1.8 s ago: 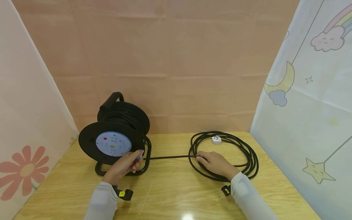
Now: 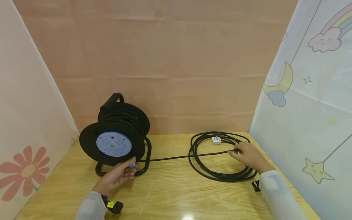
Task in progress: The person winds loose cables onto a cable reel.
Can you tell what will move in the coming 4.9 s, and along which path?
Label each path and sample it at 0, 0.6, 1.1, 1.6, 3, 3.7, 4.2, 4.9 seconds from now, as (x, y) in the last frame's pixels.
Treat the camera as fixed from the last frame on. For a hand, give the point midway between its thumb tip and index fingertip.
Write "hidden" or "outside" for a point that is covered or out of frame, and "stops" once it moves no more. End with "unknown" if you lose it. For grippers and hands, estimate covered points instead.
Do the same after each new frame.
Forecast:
left hand: (137, 165) (134, 166) (132, 167) (127, 168) (99, 163) (90, 158) (83, 150) (81, 144)
right hand: (236, 156) (232, 141) (232, 141) (227, 154) (209, 155) (206, 155) (203, 156) (202, 152)

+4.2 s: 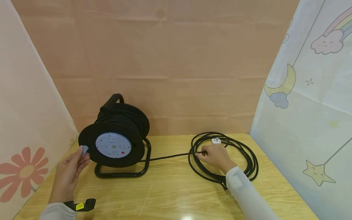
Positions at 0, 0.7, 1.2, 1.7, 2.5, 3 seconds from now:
left hand: (83, 151) (81, 144) (84, 139) (91, 135) (102, 133) (108, 134)
right hand: (203, 158) (202, 153) (198, 155) (195, 154) (189, 154) (185, 153)

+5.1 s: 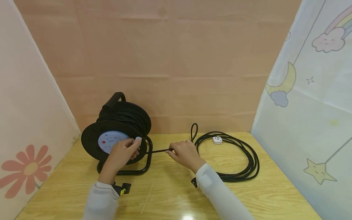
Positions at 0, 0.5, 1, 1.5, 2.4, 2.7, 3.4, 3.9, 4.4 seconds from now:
left hand: (141, 146) (147, 154) (147, 158) (146, 162) (142, 166) (141, 166) (132, 170) (126, 171) (120, 171)
right hand: (171, 153) (169, 154) (179, 149) (191, 131) (203, 140) (206, 143) (208, 137) (205, 137) (197, 137)

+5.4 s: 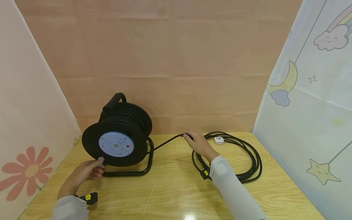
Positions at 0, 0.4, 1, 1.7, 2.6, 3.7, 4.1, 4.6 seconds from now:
left hand: (103, 165) (97, 161) (94, 156) (89, 149) (89, 150) (89, 149) (87, 146) (86, 141)
right hand: (184, 136) (182, 143) (182, 143) (185, 153) (212, 163) (242, 150) (239, 152) (233, 151)

